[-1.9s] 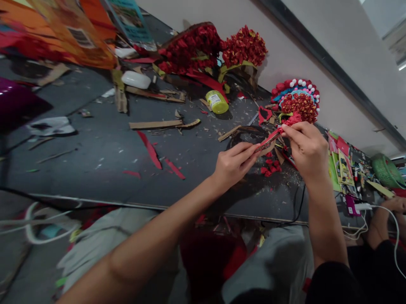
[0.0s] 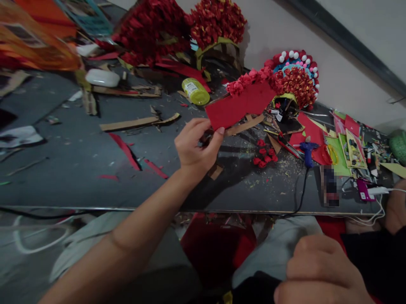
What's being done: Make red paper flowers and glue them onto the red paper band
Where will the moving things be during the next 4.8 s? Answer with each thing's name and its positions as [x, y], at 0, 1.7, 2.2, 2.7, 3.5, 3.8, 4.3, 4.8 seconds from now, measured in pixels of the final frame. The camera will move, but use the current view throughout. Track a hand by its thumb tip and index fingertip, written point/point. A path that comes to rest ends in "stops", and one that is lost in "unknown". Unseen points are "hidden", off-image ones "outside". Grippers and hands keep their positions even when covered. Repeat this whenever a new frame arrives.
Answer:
red paper band with flowers: [242, 100] [243, 100] [241, 102] [243, 103] [242, 111] stops
left hand: [221, 127]/[222, 126] [221, 128]/[223, 128] [222, 129]/[222, 132] [224, 130]/[223, 133] [221, 135]/[224, 131] [219, 140]/[181, 106] [257, 176]/[262, 165] [256, 176]/[260, 165]

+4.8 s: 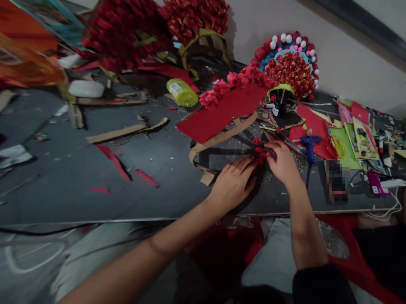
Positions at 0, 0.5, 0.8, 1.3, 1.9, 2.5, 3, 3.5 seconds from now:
bunch of small red paper flowers: [261, 154] [260, 171] [255, 173] [254, 165] [257, 167] [260, 169] [259, 174] hidden
left hand: [254, 177]/[257, 165] [257, 180]/[258, 162] [261, 185]/[260, 179] [256, 178]/[258, 168] [252, 174]/[253, 166] [255, 177]/[257, 168] [260, 180]/[257, 171] [253, 179]/[254, 176]
right hand: [269, 155]/[263, 146] [264, 154]/[252, 140] [259, 151]/[248, 143] [256, 150]/[249, 150] [248, 154]/[251, 166] [275, 152]/[273, 156] [262, 171]/[255, 173] [259, 165]/[255, 168]

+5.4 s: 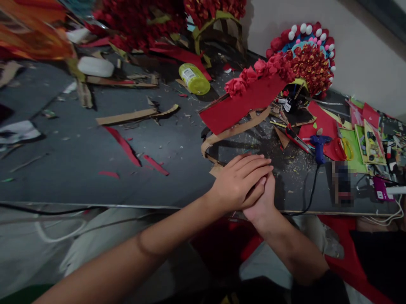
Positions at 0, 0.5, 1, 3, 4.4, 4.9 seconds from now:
bunch of small red paper flowers: hidden [258, 173] [260, 173] [257, 176] [241, 164] [251, 183]
left hand: [262, 180]/[276, 170] [265, 182]/[273, 153] [235, 152]/[257, 153] [260, 179]/[270, 165] [237, 151]/[248, 146] [261, 183]/[273, 172]

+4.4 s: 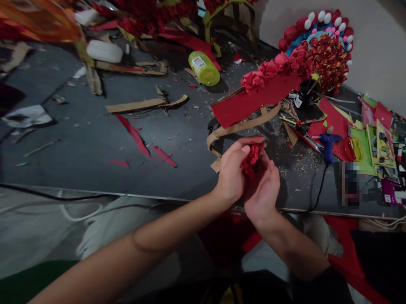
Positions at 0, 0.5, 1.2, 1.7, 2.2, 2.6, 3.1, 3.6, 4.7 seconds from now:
bunch of small red paper flowers: [251, 160] [262, 180] [278, 158] [258, 159] [265, 162] [280, 153] [265, 157] [260, 156] [276, 147]
left hand: [249, 147]/[259, 141] [273, 181]/[286, 171] [255, 152]/[269, 153] [253, 149]/[264, 149] [257, 158]/[272, 156] [255, 153]/[263, 146] [252, 150]/[261, 148] [252, 149]/[260, 147] [255, 148]/[265, 143]

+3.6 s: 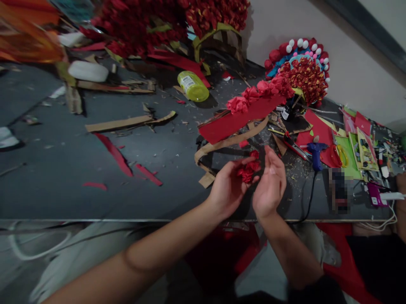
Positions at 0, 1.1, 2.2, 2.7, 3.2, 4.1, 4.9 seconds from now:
bunch of small red paper flowers: [249, 169] [265, 158] [259, 163] [255, 169] [256, 163] [260, 168] [251, 169]
blue hot glue gun: [317, 151] [317, 151] [317, 151] [317, 151] [317, 151] [315, 150] [332, 152]
left hand: [241, 162]/[250, 159] [244, 161]/[254, 155] [263, 185]/[268, 168] [257, 177]/[260, 157] [262, 171]/[257, 148] [263, 169]/[265, 164] [236, 177]/[247, 176]
right hand: [270, 169]/[267, 155] [280, 158]/[276, 147] [271, 157]/[264, 151] [286, 155]/[272, 150] [315, 162]/[301, 163] [311, 158]/[320, 154] [335, 159]/[321, 162]

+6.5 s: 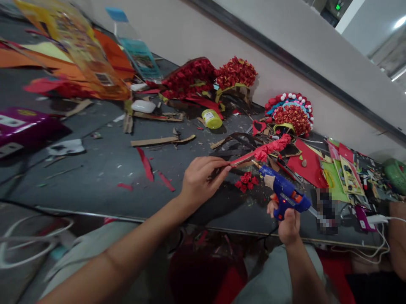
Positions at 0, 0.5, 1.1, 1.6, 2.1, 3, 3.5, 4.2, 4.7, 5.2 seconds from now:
red paper band with flowers: [260, 153] [260, 152] [250, 139] [255, 137] [251, 137] [252, 138] [255, 138] stops
blue hot glue gun: [284, 191] [281, 191] [319, 172] [318, 171] [317, 171] [314, 170] [313, 170] [312, 172] [304, 174] [293, 179]
left hand: [229, 166]/[229, 166] [228, 166]/[228, 166] [223, 159]/[221, 143] [241, 146]/[247, 136] [239, 141]/[238, 130] [240, 144]/[244, 134] [243, 145]/[246, 137] [243, 145]/[248, 139] [244, 147]/[247, 138] [251, 159]/[252, 156]
right hand: [288, 209]/[269, 213] [284, 212]/[272, 210] [320, 183]/[306, 185] [318, 180]/[305, 183] [319, 180]/[306, 183] [316, 179]/[304, 183] [316, 180]/[303, 183] [314, 181]/[302, 185] [307, 184]/[291, 181] [291, 194]/[280, 193]

